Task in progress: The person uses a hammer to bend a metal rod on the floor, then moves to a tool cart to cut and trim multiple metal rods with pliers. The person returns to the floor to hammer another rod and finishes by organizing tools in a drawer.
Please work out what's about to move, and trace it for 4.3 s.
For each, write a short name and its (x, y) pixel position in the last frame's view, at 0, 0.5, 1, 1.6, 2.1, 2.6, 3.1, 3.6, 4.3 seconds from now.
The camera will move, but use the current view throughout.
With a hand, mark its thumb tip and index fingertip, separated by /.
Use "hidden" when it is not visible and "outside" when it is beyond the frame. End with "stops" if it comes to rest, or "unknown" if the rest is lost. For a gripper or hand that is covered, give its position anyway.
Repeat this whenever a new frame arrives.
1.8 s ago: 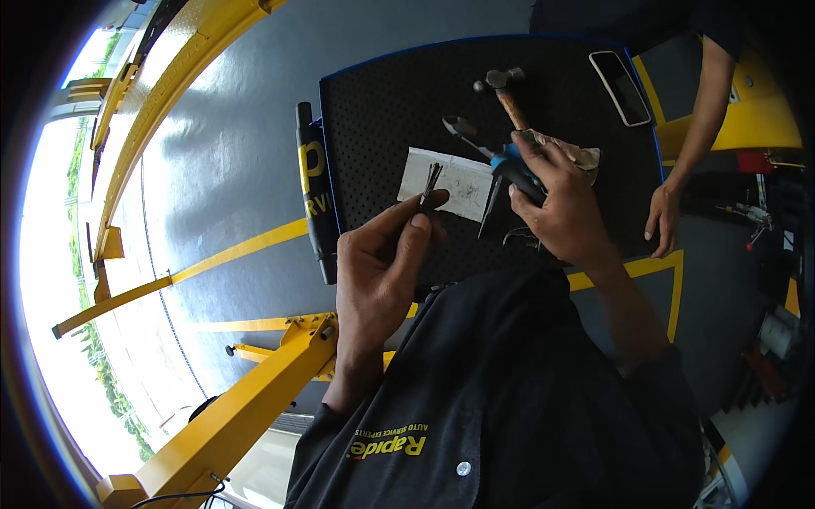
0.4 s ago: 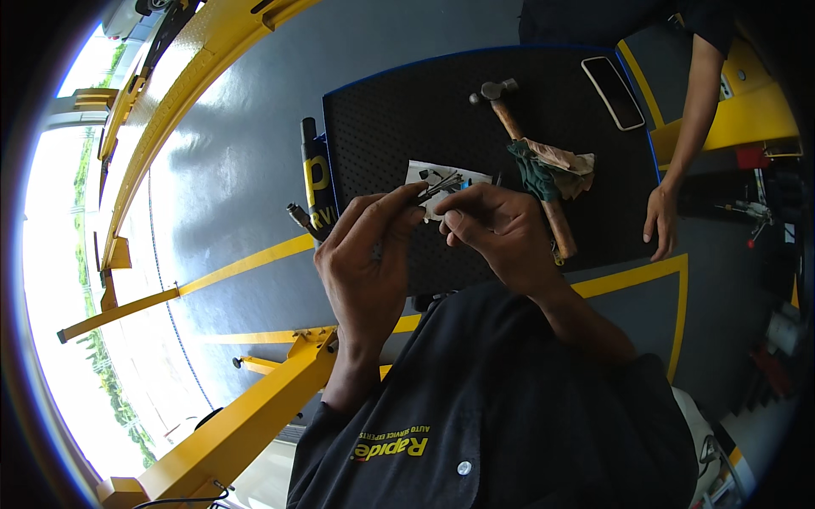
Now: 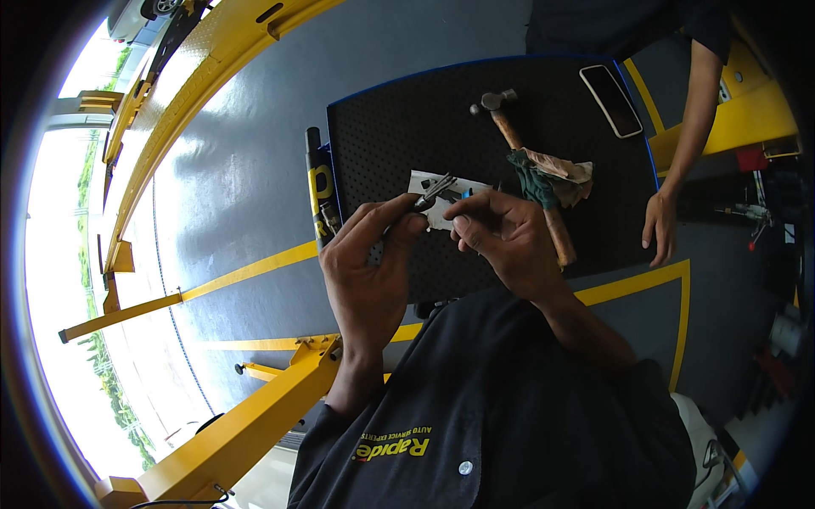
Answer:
blue-handled cutting pliers: (466, 196) (466, 196) (466, 196) (470, 204) (480, 165) (477, 192) stops
right hand: (456, 224)/(448, 215) (468, 211)/(458, 206) (499, 181)/(491, 176) (484, 234)/(484, 194) (536, 214)/(518, 160) (539, 246)/(524, 177) stops

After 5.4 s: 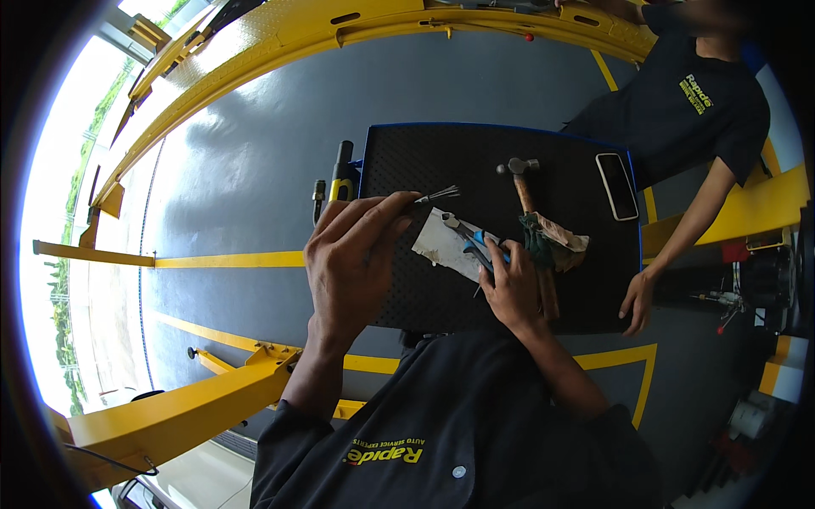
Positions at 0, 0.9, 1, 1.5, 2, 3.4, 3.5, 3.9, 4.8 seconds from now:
bent metal rod with wire-bristle tip: (376, 214) (363, 266) (369, 266) (324, 213) (245, 234) (110, 288) (107, 286) (104, 277) (99, 304)
wooden-handled ball-peen hammer: (534, 229) (534, 229) (534, 229) (533, 229) (537, 221) (114, 289) (111, 286) (105, 274) (99, 299)
left hand: (397, 218)/(405, 196) (401, 263)/(419, 234) (406, 262)/(423, 232) (360, 206)/(368, 185) (275, 224)/(268, 205) (110, 285)/(106, 282) (108, 285)/(104, 281) (105, 278)/(101, 275) (97, 310)/(100, 310)
right hand: (483, 267)/(491, 239) (472, 256)/(475, 222) (472, 262)/(477, 219) (514, 213)/(523, 200) (527, 192)/(541, 190) (110, 273)/(112, 277) (108, 272)/(109, 276) (102, 268)/(104, 271) (95, 298)/(99, 299)

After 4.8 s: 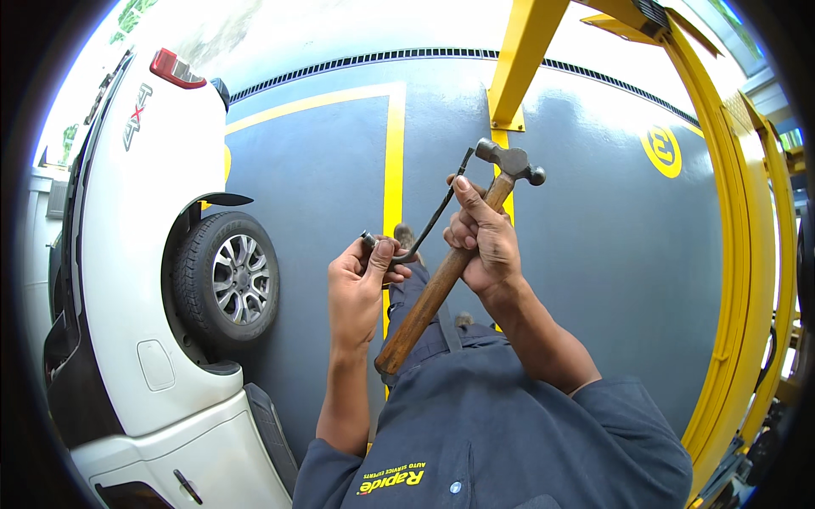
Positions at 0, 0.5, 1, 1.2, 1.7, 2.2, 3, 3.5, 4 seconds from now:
bent metal rod with wire-bristle tip: (428, 229) (348, 11) outside outside outside outside outside stops
wooden-handled ball-peen hammer: (461, 257) (536, 152) (494, 83) (484, 24) outside outside outside stops
left hand: (388, 237)/(399, 246) (331, 11)/(337, 20) outside outside outside outside outside stops
right hand: (461, 178)/(450, 185) (530, 152)/(538, 163) (488, 80)/(498, 89) (478, 23)/(486, 29) outside outside outside stops

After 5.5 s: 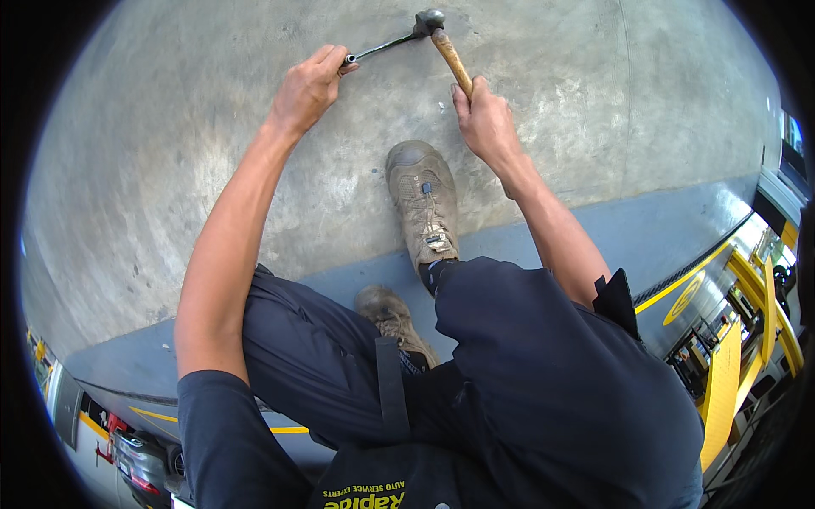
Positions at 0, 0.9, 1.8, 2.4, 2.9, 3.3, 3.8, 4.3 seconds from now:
wooden-handled ball-peen hammer: (471, 94) (484, 88) (490, 110) (497, 88) (495, 85) (479, 120) (490, 102) (479, 114)
left hand: (349, 65)/(340, 60) (349, 63)/(339, 60) (346, 46)/(337, 27) (353, 66)/(359, 48) (352, 62)/(347, 55) (355, 74)/(358, 61) (353, 74)/(355, 63) (351, 74)/(351, 66)
right hand: (459, 78)/(477, 93) (463, 83)/(479, 99) (476, 106)/(490, 125) (468, 86)/(486, 103) (476, 76)/(489, 98) (464, 111)/(480, 126) (469, 94)/(486, 111) (465, 102)/(482, 118)

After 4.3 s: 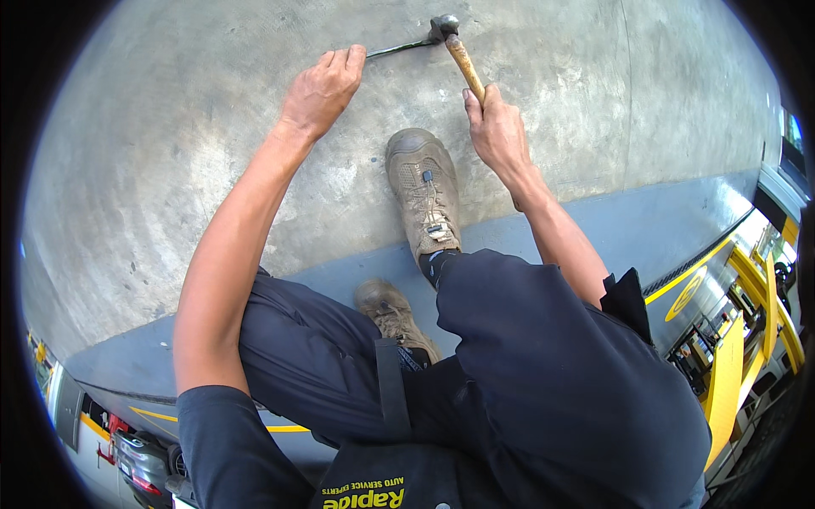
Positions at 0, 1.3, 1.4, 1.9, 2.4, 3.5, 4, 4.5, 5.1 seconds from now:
bent metal rod with wire-bristle tip: (381, 52) (368, 58) (373, 56) (374, 53) (375, 69) (388, 76) stops
wooden-handled ball-peen hammer: (483, 102) (496, 106) (491, 109) (477, 110) (486, 87) (479, 122) (496, 107) (486, 115) (490, 108)
left hand: (350, 62)/(350, 54) (343, 57)/(333, 55) (347, 63)/(338, 61) (349, 62)/(342, 59) (348, 68)/(340, 64) (365, 87)/(350, 90) (370, 88)/(353, 95) stops
right hand: (468, 89)/(485, 106) (476, 93)/(490, 112) (471, 101)/(487, 118) (463, 97)/(481, 112) (462, 82)/(480, 100) (462, 112)/(480, 130) (470, 105)/(485, 124) (468, 113)/(484, 127) (472, 104)/(488, 120)

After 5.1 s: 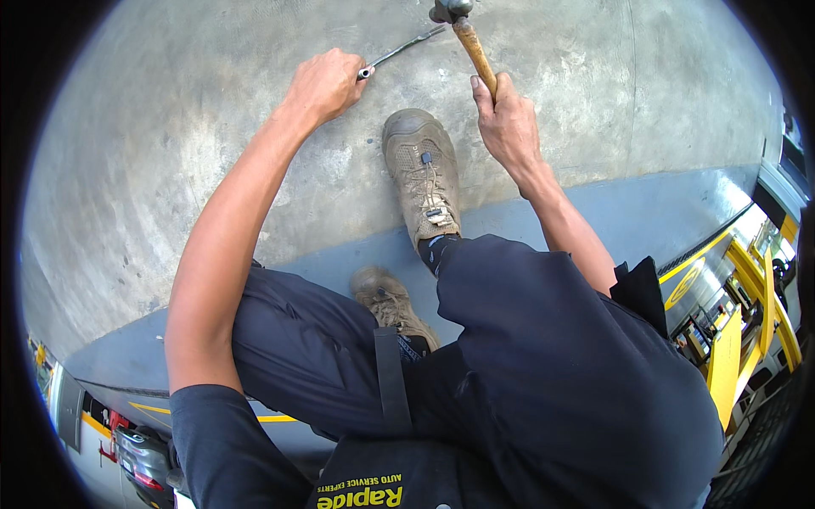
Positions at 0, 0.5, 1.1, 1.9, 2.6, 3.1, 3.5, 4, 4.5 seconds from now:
bent metal rod with wire-bristle tip: (390, 55) (389, 56) (390, 54) (389, 54) (384, 54) (383, 54) (352, 6) (379, 38) (387, 28)
wooden-handled ball-peen hammer: (493, 89) (491, 94) (487, 85) (497, 87) (488, 82) (487, 82) (498, 106) (520, 27) (520, 27)
left hand: (370, 70)/(352, 79) (369, 70)/(354, 76) (369, 69)/(353, 75) (371, 69)/(353, 77) (368, 68)/(354, 73) (367, 69)/(351, 77) (330, 34)/(299, 60) (357, 82)/(331, 106) (395, 84)/(368, 108)
right hand: (474, 84)/(490, 101) (473, 91)/(488, 108) (465, 80)/(483, 96) (472, 80)/(489, 98) (468, 81)/(485, 96) (472, 80)/(490, 97) (483, 93)/(500, 76) outside (397, 17)/(371, 37)

